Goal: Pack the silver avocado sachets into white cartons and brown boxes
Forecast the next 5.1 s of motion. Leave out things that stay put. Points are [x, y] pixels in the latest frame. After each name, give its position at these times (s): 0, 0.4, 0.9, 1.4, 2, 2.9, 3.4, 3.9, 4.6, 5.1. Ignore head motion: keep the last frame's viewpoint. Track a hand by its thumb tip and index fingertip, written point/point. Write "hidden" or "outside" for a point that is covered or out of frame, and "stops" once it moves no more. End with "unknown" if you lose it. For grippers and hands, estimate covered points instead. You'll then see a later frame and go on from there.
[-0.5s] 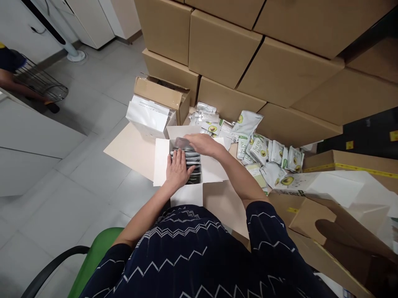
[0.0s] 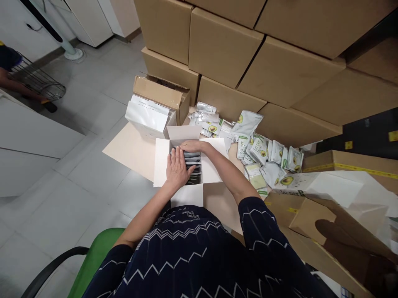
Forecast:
silver avocado sachet: hidden hidden [228, 133] [229, 129] [231, 120] [182, 145] [185, 150] hidden hidden hidden
silver avocado sachet: hidden hidden hidden hidden hidden hidden hidden [206, 121] [212, 123] [228, 119]

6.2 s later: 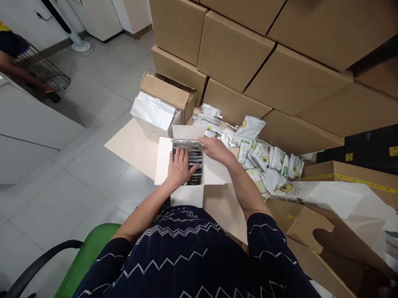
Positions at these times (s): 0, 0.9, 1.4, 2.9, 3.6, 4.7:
white Super Meal carton: [188, 166] [188, 166] [188, 166] [180, 160] [182, 160] [182, 165]
left hand: [197, 165]/[187, 150] [197, 165]/[187, 150] [200, 189]/[198, 187] [160, 155]/[161, 151] [172, 150]/[166, 138] [161, 173]/[166, 149]
right hand: [202, 146]/[196, 146] [189, 147]/[189, 147] [196, 142]/[196, 142] [200, 154]/[205, 147] [195, 150]/[203, 137] [201, 179]/[200, 157]

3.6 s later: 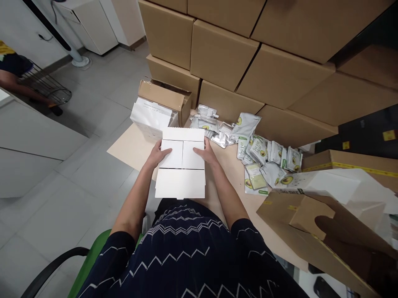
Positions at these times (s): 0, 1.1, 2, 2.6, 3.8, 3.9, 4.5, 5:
white Super Meal carton: [182, 159] [182, 164] [183, 155] [160, 153] [138, 136] stops
open brown cardboard box: [322, 232] [322, 232] [322, 232] [322, 232] [327, 216] [328, 220] [294, 205] [200, 148]
left hand: [172, 150]/[166, 139] [162, 173]/[166, 150] [169, 154]/[167, 146] [143, 150]/[142, 144] unknown
right hand: [193, 148]/[200, 136] [201, 175]/[198, 155] [198, 160]/[197, 151] [169, 169]/[175, 148] [289, 208]/[297, 204] [310, 230]/[324, 228] [339, 253]/[304, 213] [212, 175]/[203, 174]

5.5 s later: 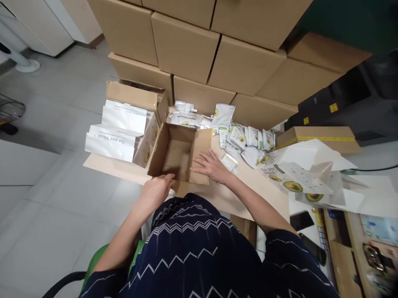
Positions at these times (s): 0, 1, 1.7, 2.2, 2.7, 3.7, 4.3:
silver avocado sachet: hidden hidden [198, 123] [197, 122] [193, 137] [183, 174] [183, 178]
left hand: [173, 181]/[174, 177] [178, 186]/[173, 186] [183, 188]/[179, 189] [185, 186]/[180, 188] [187, 182]/[179, 185] [181, 182]/[179, 172] [179, 184]/[177, 187]
right hand: [203, 169]/[190, 169] [184, 133]/[186, 130] [199, 123]/[199, 120] [203, 121]/[202, 124] unknown

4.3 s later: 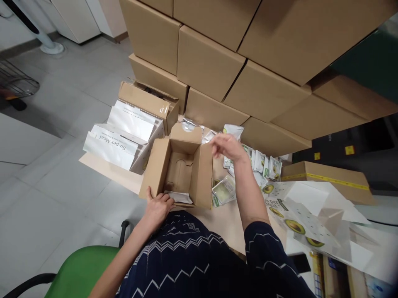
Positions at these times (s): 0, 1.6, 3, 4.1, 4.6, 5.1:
open brown cardboard box: [180, 171] [183, 175] [186, 169] [186, 170] [186, 169] [187, 166]
bunch of silver avocado sachets: [192, 127] hidden [224, 166] stops
silver avocado sachet: hidden hidden [232, 180] [243, 170] [181, 185] [179, 190]
left hand: [175, 203]/[172, 205] [168, 208]/[168, 208] [177, 203]/[174, 202] stops

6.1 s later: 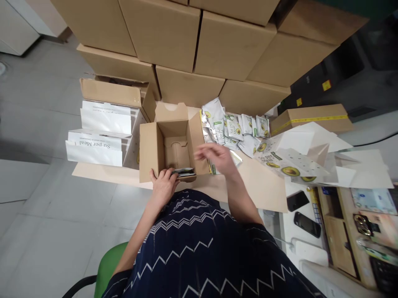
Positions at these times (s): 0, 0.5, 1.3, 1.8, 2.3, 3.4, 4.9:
silver avocado sachet: [234, 159] [231, 160] [193, 135] [178, 168] [185, 171] stops
silver avocado sachet: hidden [218, 166] [218, 166] [218, 166] [218, 166] [221, 162] [173, 161]
left hand: [179, 180]/[179, 175] [179, 180]/[178, 178] [180, 180]/[178, 178] [179, 180]/[179, 174] [179, 180]/[177, 167] [179, 179]/[179, 170] [179, 180]/[177, 172]
right hand: [202, 150]/[194, 147] [220, 175]/[223, 161] [210, 140]/[204, 138] [179, 168]/[181, 168] [177, 171]/[179, 172] [223, 166]/[234, 161] [177, 168]/[173, 164]

